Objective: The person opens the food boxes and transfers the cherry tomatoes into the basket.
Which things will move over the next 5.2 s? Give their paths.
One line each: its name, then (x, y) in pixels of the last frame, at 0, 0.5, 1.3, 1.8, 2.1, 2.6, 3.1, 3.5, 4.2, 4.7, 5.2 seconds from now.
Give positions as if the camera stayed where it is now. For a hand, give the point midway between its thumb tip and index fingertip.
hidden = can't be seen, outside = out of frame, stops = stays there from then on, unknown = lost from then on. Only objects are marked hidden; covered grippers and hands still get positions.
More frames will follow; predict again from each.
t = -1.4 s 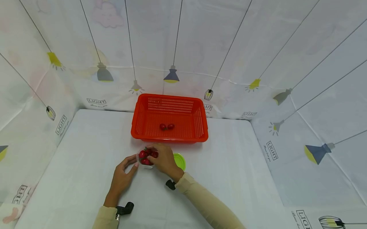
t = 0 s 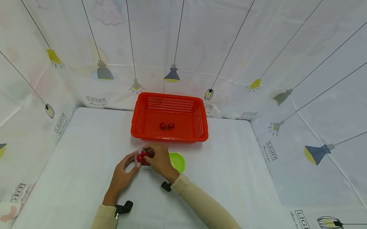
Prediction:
red cherry tomato: (145, 154) (147, 153) (155, 138) (161, 130) (167, 124) (167, 121) (165, 120) (165, 121) (166, 121) (167, 122) (169, 122)
right hand: (149, 151) (151, 150) (159, 138) (165, 130) (171, 125) (171, 121) (169, 119) (169, 121) (170, 121) (170, 122) (174, 122)

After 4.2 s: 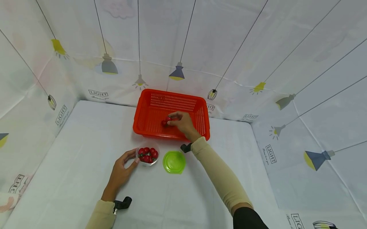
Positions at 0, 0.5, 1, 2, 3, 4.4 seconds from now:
red cherry tomato: (169, 119) (169, 120) (172, 121) (177, 123) (179, 127) (176, 124)
right hand: (173, 119) (173, 120) (176, 121) (182, 124) (183, 127) (183, 114)

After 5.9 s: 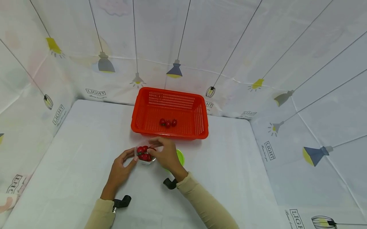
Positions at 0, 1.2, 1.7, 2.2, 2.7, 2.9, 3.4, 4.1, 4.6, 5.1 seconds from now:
red cherry tomato: (140, 149) (139, 152) (140, 151) (144, 141) (149, 132) (151, 128) (154, 121) (155, 116) (156, 113) (158, 113)
right hand: (154, 145) (144, 149) (145, 150) (150, 141) (155, 131) (157, 128) (160, 120) (162, 115) (163, 113) (166, 112)

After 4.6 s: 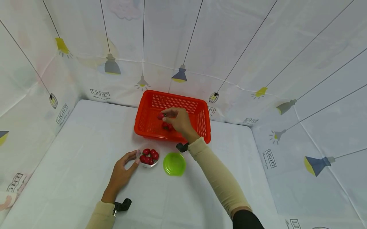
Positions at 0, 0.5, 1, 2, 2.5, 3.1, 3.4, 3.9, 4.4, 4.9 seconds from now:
red cherry tomato: (161, 116) (162, 116) (163, 115) (169, 118) (172, 122) (176, 122) stops
right hand: (167, 116) (169, 115) (170, 114) (176, 116) (178, 119) (182, 112) (179, 105) (169, 124) (162, 142) (156, 152)

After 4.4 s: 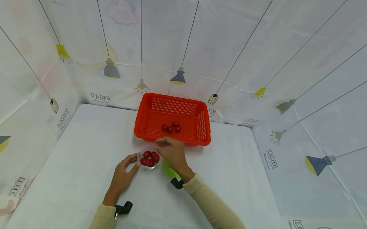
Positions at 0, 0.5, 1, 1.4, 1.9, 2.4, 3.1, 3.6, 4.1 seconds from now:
right hand: (161, 144) (155, 154) (151, 157) (148, 159) (150, 161) stops

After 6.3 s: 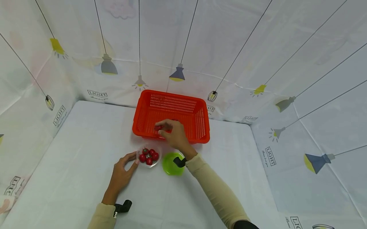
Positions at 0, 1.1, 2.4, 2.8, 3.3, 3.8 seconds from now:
red cherry tomato: (158, 129) (160, 113) (167, 117) (169, 120) stops
right hand: (162, 128) (165, 115) (173, 117) (176, 120) (176, 118) (172, 109)

